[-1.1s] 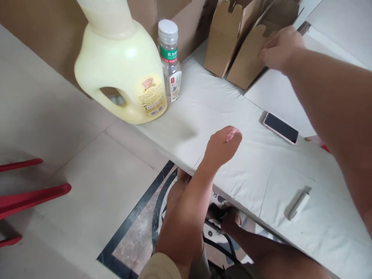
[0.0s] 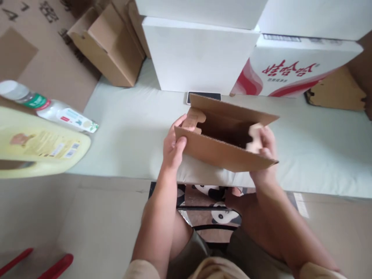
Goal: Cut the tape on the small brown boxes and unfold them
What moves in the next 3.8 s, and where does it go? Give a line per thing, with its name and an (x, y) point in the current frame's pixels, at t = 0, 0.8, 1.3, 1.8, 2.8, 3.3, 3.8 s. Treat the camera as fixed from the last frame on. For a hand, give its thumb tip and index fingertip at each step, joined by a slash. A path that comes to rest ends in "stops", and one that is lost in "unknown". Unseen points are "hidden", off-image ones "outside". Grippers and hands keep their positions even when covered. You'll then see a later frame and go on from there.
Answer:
small brown cardboard box: (227, 138) (229, 136) (227, 142) (225, 141) (210, 136) (221, 120) (223, 128)
left hand: (183, 137)/(192, 127) (194, 122)/(189, 117) (194, 125)/(189, 117) (192, 124)/(194, 117) (167, 121)/(170, 115) (181, 126)/(182, 130) (187, 124)/(197, 129)

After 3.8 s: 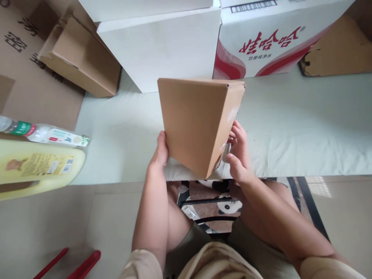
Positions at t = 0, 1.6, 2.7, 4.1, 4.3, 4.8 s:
small brown cardboard box: (199, 124) (190, 141) (188, 148) (192, 149) (197, 147) (196, 149)
white utility knife: hidden (233, 137) (233, 137) (260, 140) (254, 140) (259, 140)
right hand: (225, 158)/(231, 127) (215, 174)/(203, 151) (213, 180)/(199, 156) (259, 139)/(252, 120) (257, 139)/(242, 115) (258, 133)/(235, 121)

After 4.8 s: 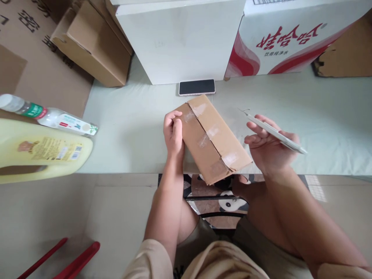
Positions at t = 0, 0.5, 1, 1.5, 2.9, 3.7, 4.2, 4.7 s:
small brown cardboard box: (210, 139) (212, 138) (212, 135) (212, 135) (212, 135) (212, 137) (217, 139) (219, 138)
white utility knife: (276, 133) (275, 177) (240, 168) (246, 172) (257, 176) (259, 177) (292, 203) (256, 150)
left hand: (179, 116)/(179, 117) (183, 117)/(181, 117) (185, 116)/(183, 117) (185, 117)/(184, 117) (187, 118)/(182, 117) (186, 117)/(182, 118) stops
right hand: (276, 127)/(250, 115) (255, 166)/(249, 157) (227, 161)/(219, 159) (231, 161)/(223, 159) (237, 163)/(233, 163) (237, 161)/(232, 163) (257, 178)/(251, 184) unknown

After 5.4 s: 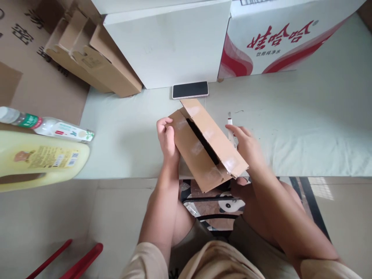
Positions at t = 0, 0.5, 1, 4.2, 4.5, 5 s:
small brown cardboard box: (206, 146) (193, 144) (201, 125) (189, 110) (190, 111) (180, 113)
left hand: (170, 124)/(169, 124) (160, 124)/(159, 123) (160, 123)/(168, 122) (153, 120)/(152, 118) (162, 121)/(159, 120) (146, 124)/(157, 118)
right hand: (227, 140)/(225, 126) (218, 143)/(214, 147) (247, 132)/(244, 125) (246, 131)/(241, 116) (209, 151)/(226, 118) (210, 154)/(200, 138)

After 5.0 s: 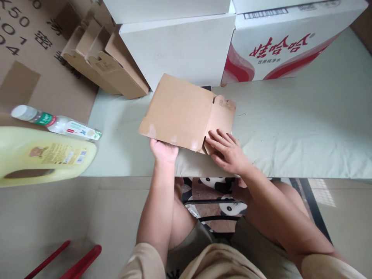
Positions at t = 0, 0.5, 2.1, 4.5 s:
small brown cardboard box: (186, 115) (223, 112) (206, 95) (339, 50)
left hand: (154, 124)/(165, 118) (185, 135)/(188, 124) (181, 133)/(175, 124) (149, 146)/(148, 143)
right hand: (214, 155)/(204, 139) (243, 133)/(245, 125) (236, 138)/(236, 142) (187, 111)/(184, 104)

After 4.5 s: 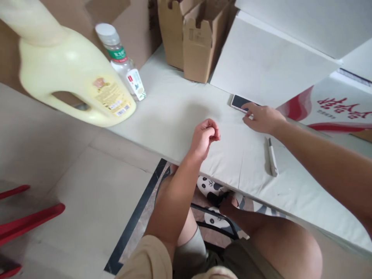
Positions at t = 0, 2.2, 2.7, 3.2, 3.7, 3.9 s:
small brown cardboard box: (202, 43) (251, 140) (250, 144) (249, 144) (244, 145) (245, 145)
left hand: (216, 132)/(216, 129) (250, 116)/(244, 114) (257, 118)/(241, 127) (254, 120)/(242, 115) (240, 121)/(246, 116) (238, 122)/(249, 117)
right hand: (246, 117)/(242, 109) (297, 159)/(303, 146) (299, 161)/(299, 148) (315, 177)/(288, 159) (299, 173)/(290, 161) (305, 176)/(291, 160)

